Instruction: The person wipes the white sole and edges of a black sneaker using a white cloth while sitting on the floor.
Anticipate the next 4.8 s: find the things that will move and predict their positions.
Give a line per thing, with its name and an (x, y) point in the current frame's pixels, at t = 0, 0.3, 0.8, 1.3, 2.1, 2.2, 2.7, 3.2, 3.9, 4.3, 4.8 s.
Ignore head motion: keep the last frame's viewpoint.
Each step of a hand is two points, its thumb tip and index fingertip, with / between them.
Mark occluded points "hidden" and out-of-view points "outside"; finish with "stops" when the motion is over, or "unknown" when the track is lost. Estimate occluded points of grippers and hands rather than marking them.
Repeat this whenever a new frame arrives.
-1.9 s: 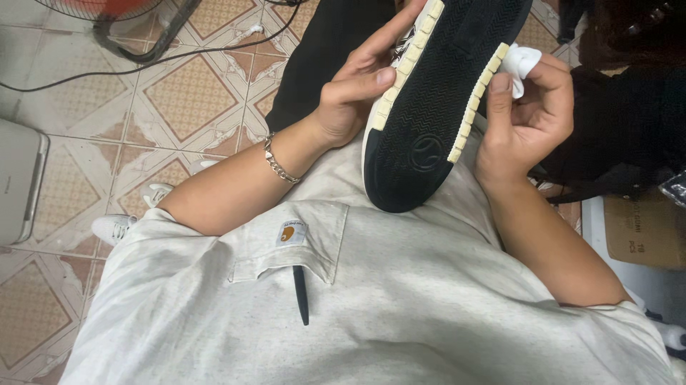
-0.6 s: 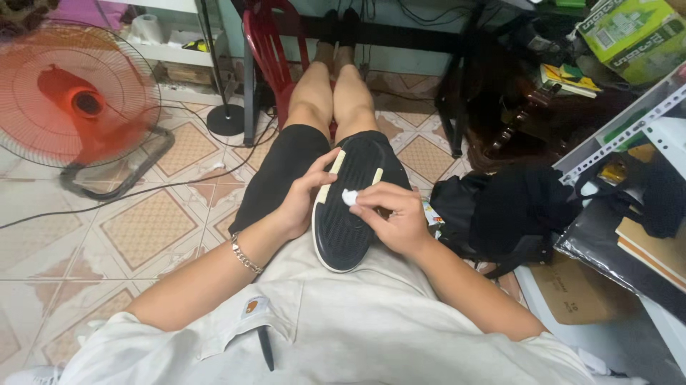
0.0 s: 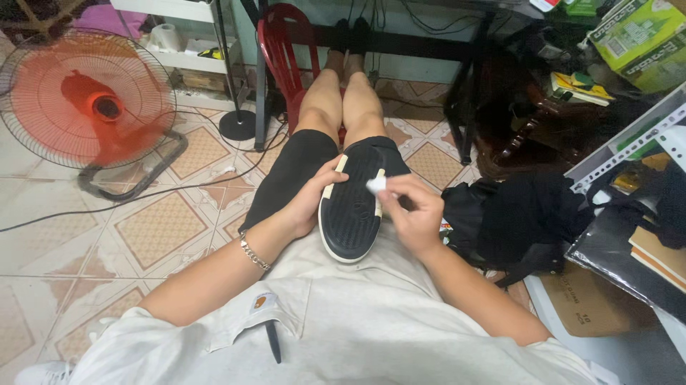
small white cloth: (377, 185) (365, 192) (349, 240) (364, 193) (366, 194) (362, 202) (361, 223) (349, 227) (351, 224) (363, 207) (345, 236)
left hand: (346, 174)/(347, 157) (346, 174)/(347, 157) (345, 174)/(346, 156) (345, 175)/(347, 157) (347, 177)/(350, 158) (346, 178)/(348, 159) (347, 178)/(348, 157) (357, 177)/(356, 146) stops
right hand: (378, 191)/(379, 195) (366, 197)/(368, 196) (353, 241)/(356, 243) (365, 201)/(366, 199) (367, 199)/(370, 199) (359, 209)/(362, 210) (363, 227)/(363, 230) (348, 232)/(350, 235) (350, 227)/(351, 229) (363, 213)/(364, 212) (344, 242)/(347, 242)

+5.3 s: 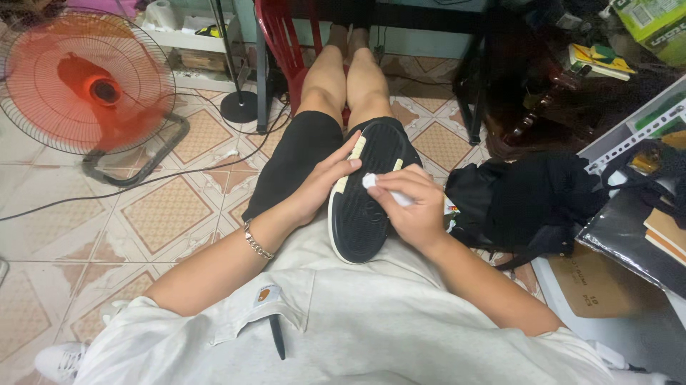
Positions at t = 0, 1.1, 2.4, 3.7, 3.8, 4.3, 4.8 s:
sneaker with black and cream sole: (366, 191) (366, 191) (367, 193) (375, 196) (376, 197) (377, 200) (382, 200)
small white cloth: (372, 183) (356, 224) (380, 178) (411, 154) (396, 163) (413, 157) (374, 191)
left hand: (361, 161)/(362, 131) (361, 163)/(363, 130) (360, 167)/(365, 131) (362, 199)/(379, 139) (362, 200)/(379, 140) (369, 194)/(384, 145) (371, 200)/(387, 148)
right hand: (371, 186)/(374, 186) (352, 227)/(356, 228) (375, 180)/(378, 181) (407, 157)/(410, 154) (393, 167)/(394, 165) (408, 162)/(408, 160) (370, 194)/(373, 192)

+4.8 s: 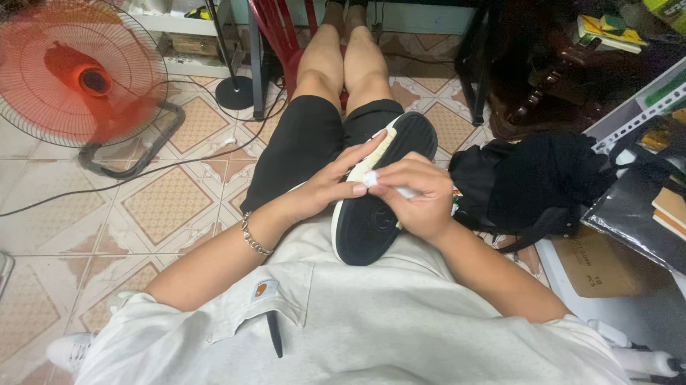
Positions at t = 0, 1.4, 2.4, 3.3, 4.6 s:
small white cloth: (372, 180) (369, 188) (397, 156) (399, 148) (428, 134)
left hand: (370, 189)/(385, 134) (359, 193)/(383, 132) (358, 192)/(380, 130) (356, 192)/(379, 128) (352, 198)/(377, 125)
right hand: (368, 183)/(371, 181) (365, 188)/(369, 188) (391, 162)/(391, 162) (393, 151)/(397, 149) (425, 141)/(427, 134)

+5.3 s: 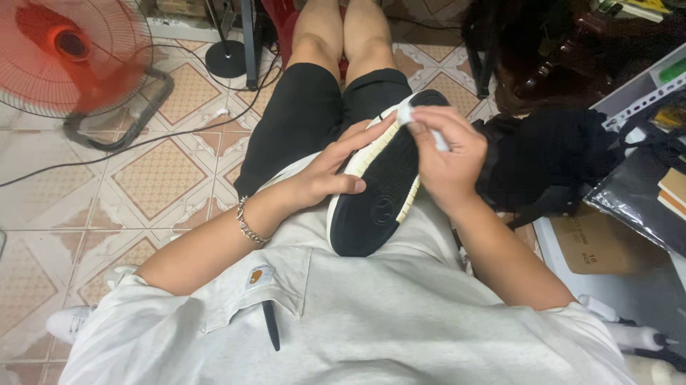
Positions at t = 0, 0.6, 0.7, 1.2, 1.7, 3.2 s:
sneaker with black and cream sole: (382, 174) (386, 168) (387, 169) (383, 169) (384, 177) (362, 158)
small white cloth: (408, 115) (465, 97) (469, 95) (460, 94) (451, 95) (419, 119)
left hand: (366, 189)/(398, 110) (359, 188)/(393, 109) (357, 190)/(394, 117) (354, 191)/(381, 99) (356, 195)/(395, 113) (342, 152)/(351, 95)
right hand: (409, 119)/(407, 118) (473, 101)/(476, 87) (462, 98)/(474, 85) (457, 99)/(460, 90) (448, 102)/(452, 93) (423, 120)/(419, 111)

